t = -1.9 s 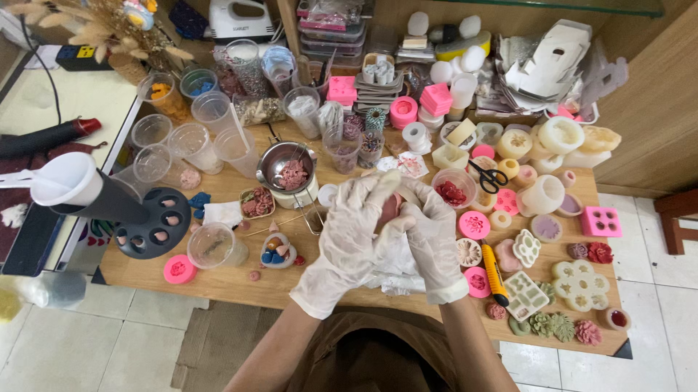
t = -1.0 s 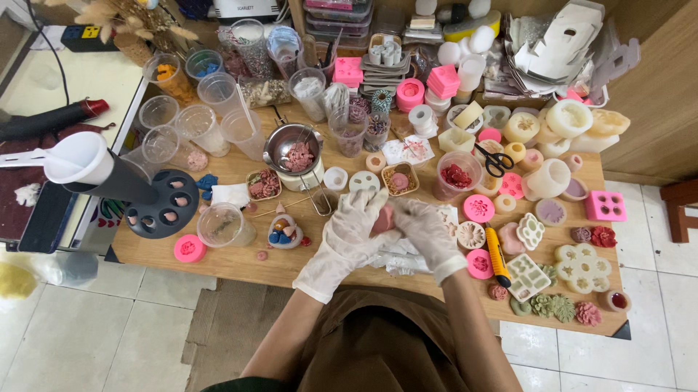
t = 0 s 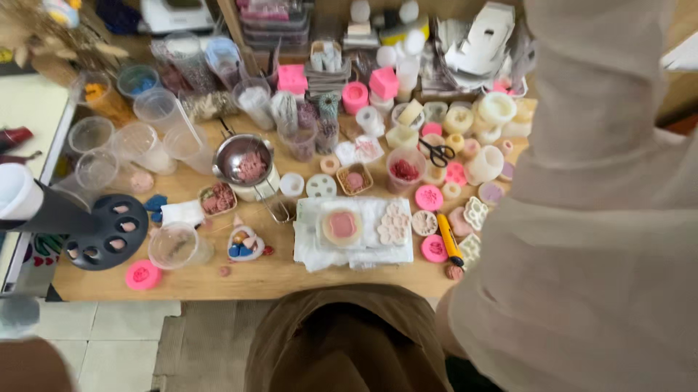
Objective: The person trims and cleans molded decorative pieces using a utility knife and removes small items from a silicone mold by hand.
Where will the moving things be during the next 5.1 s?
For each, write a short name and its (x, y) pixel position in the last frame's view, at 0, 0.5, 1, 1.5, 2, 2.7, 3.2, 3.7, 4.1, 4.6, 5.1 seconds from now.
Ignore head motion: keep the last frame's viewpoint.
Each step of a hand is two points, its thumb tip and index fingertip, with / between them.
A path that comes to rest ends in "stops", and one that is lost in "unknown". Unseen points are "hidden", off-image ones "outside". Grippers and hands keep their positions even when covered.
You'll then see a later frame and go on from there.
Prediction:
pink molded wax flower: (341, 225) (341, 225) (341, 225) (341, 225) (317, 224) (298, 203) (311, 197) (246, 194) (191, 155) (166, 106) (187, 105)
round cream silicone mold: (341, 226) (341, 226) (341, 226) (341, 226) (330, 225) (341, 222) (362, 222) stops
yellow utility knife: (448, 237) (448, 237) (448, 237) (448, 237) (448, 237) (448, 237) (457, 236) (459, 236) (369, 167) (229, 131) (225, 115)
left hand: (154, 178)/(128, 162) (130, 188)/(114, 175) (122, 186)/(116, 164) (337, 221)/(339, 202) (352, 241)/(342, 206) (356, 229)/(340, 192) (313, 210)/(340, 204) (264, 212)/(293, 202) (226, 188)/(254, 175) (225, 158)/(245, 148) (232, 154)/(244, 152)
right hand: (437, 61)/outside (445, 106)/(503, 25) (416, 145)/(464, 72) (388, 213)/(379, 198) (345, 228)/(348, 213) (363, 207)/(360, 195) (423, 207)/(427, 197) (480, 243)/(486, 235) (405, 181)/(392, 174) (297, 163)/(293, 177) (285, 174)/(290, 167)

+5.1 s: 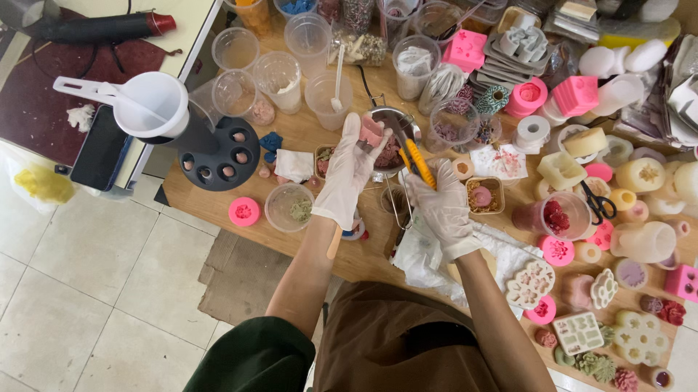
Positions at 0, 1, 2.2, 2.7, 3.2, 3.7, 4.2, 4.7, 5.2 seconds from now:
yellow utility knife: (416, 160) (395, 156) (405, 159) (401, 160) (399, 160) (398, 156) (411, 153) (403, 161) (404, 154)
left hand: (350, 120)/(362, 117) (350, 101)/(372, 123) (357, 114)/(373, 131) (351, 114)/(370, 130) (350, 113)/(366, 126) (352, 115)/(365, 128) (354, 115)/(372, 131) (363, 125)/(369, 114) (363, 128)/(369, 121)
right hand: (409, 177)/(418, 169) (398, 174)/(401, 136) (401, 172)/(412, 143) (397, 175)/(404, 143) (397, 176)/(402, 143) (397, 174)/(401, 141) (408, 172)/(416, 142) (401, 177)/(409, 146) (402, 169)/(410, 138)

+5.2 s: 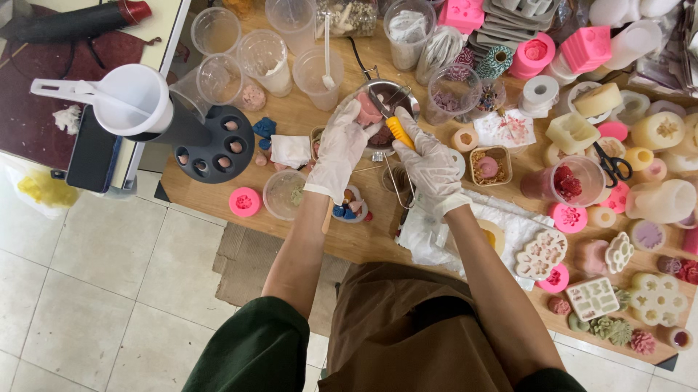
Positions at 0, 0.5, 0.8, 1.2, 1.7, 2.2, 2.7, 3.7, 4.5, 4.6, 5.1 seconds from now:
pink molded wax flower: (368, 108) (361, 109) (363, 100) (363, 102) (359, 100) (359, 104) (360, 106) (366, 96) (356, 95) stops
left hand: (353, 103)/(359, 93) (351, 105)/(354, 89) (366, 109)/(356, 82) (366, 112)/(358, 84) (362, 111)/(356, 85) (360, 112)/(353, 86) (360, 115)/(356, 88) (352, 96)/(348, 77) (347, 92)/(347, 73) (348, 94)/(346, 76) (350, 94)/(351, 76)

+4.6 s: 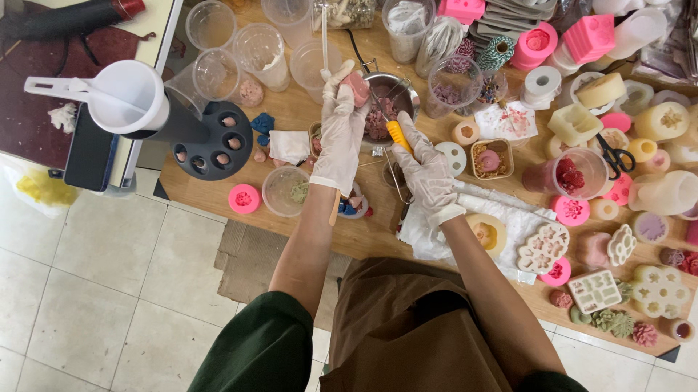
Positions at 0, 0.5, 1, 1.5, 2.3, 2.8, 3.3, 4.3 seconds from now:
pink molded wax flower: (356, 88) (356, 88) (357, 91) (371, 101) (370, 110) (367, 103) (377, 90) (479, 195)
yellow utility knife: (397, 134) (390, 135) (396, 129) (387, 137) (399, 132) (415, 148) (429, 148) (615, 219)
left hand: (347, 89)/(345, 71) (349, 89)/(351, 71) (343, 90)/(345, 73) (344, 87)/(374, 87) (348, 88)/(377, 91) (346, 82)/(369, 80) (389, 103)/(377, 75) (467, 147)/(472, 141)
right hand: (392, 150)/(400, 115) (388, 152)/(396, 116) (394, 144)/(404, 109) (389, 159)/(392, 118) (397, 147)/(406, 112) (423, 133)/(414, 139) (439, 131)/(422, 145) (643, 209)/(597, 195)

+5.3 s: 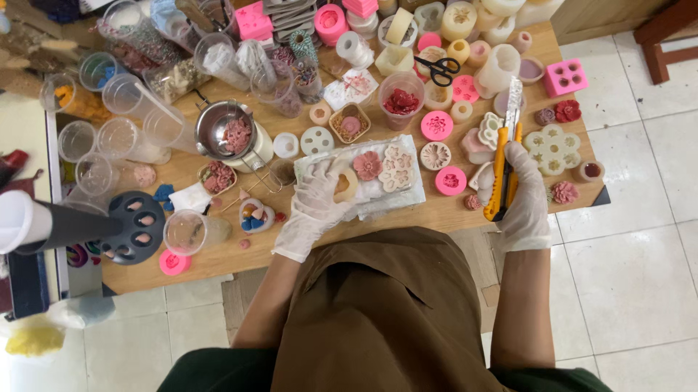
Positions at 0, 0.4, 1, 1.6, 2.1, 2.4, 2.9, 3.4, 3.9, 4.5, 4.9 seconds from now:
pink molded wax flower: (368, 166) (368, 166) (368, 166) (391, 163) (396, 161) (393, 158) (391, 158) (384, 155) hidden hidden hidden
round cream silicone mold: (342, 183) (288, 228) stops
yellow utility knife: (505, 161) (473, 164) (537, 156) (560, 181) (511, 147) (478, 140) (450, 148) stops
purple molded wax flower: (505, 103) (505, 103) (505, 103) (505, 103) (505, 103) (505, 103) (505, 103) (512, 111) (401, 138) (328, 178) (328, 193)
round translucent silicone flower mold: (505, 105) (505, 105) (505, 105) (505, 105) (505, 105) (505, 105) (505, 105) (511, 112) (399, 140) (327, 176) (328, 190)
left hand: (355, 205)/(344, 159) (305, 234)/(284, 209) (314, 207)/(295, 189) (382, 173)/(382, 149) (387, 177)/(387, 151) (382, 177)/(385, 153) (376, 178)/(377, 152) (372, 176)/(372, 151) (368, 150)/(371, 142) (308, 172)/(319, 167) (309, 175)/(323, 177)
right hand: (516, 146)/(493, 153) (484, 151)/(466, 160) (551, 145)/(533, 145) (538, 187)/(544, 188) (488, 158)/(504, 157) (468, 150)/(465, 155) (467, 144)/(473, 143) (496, 118)/(533, 104) (392, 163)/(400, 100) (337, 167)/(329, 156) (333, 185)/(326, 165)

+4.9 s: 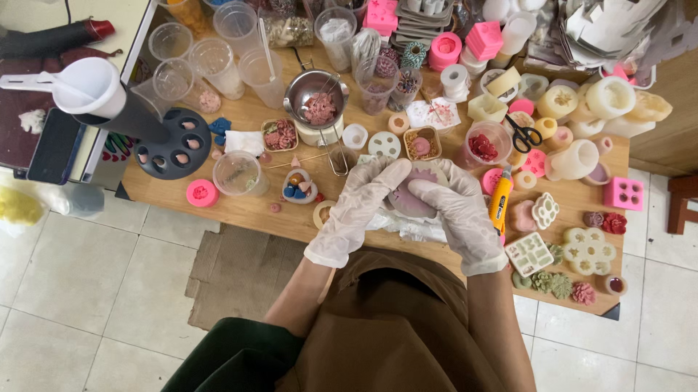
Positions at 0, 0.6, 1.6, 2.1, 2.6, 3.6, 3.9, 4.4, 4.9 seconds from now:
purple molded wax flower: (414, 192) (407, 202) (417, 196) (419, 191) (419, 188) (389, 191) (392, 196) (388, 195) (399, 179)
round translucent silicone flower mold: (417, 188) (410, 197) (417, 194) (418, 192) (418, 190) (392, 190) (395, 195) (392, 192) (413, 160)
left hand: (401, 168)/(408, 176) (407, 167)/(412, 175) (404, 170)/(412, 176) (398, 168)/(407, 171) (385, 174)/(392, 166) (369, 163)/(382, 159) (378, 165)/(388, 168) (369, 166)/(377, 161) (374, 151)/(396, 157)
right hand: (419, 186)/(417, 166) (412, 197)/(407, 180) (417, 197)/(407, 176) (435, 190)/(423, 174) (449, 167)/(434, 166) (423, 190)/(412, 189) (412, 202)/(408, 183) (414, 190)/(411, 186) (417, 174)/(423, 165)

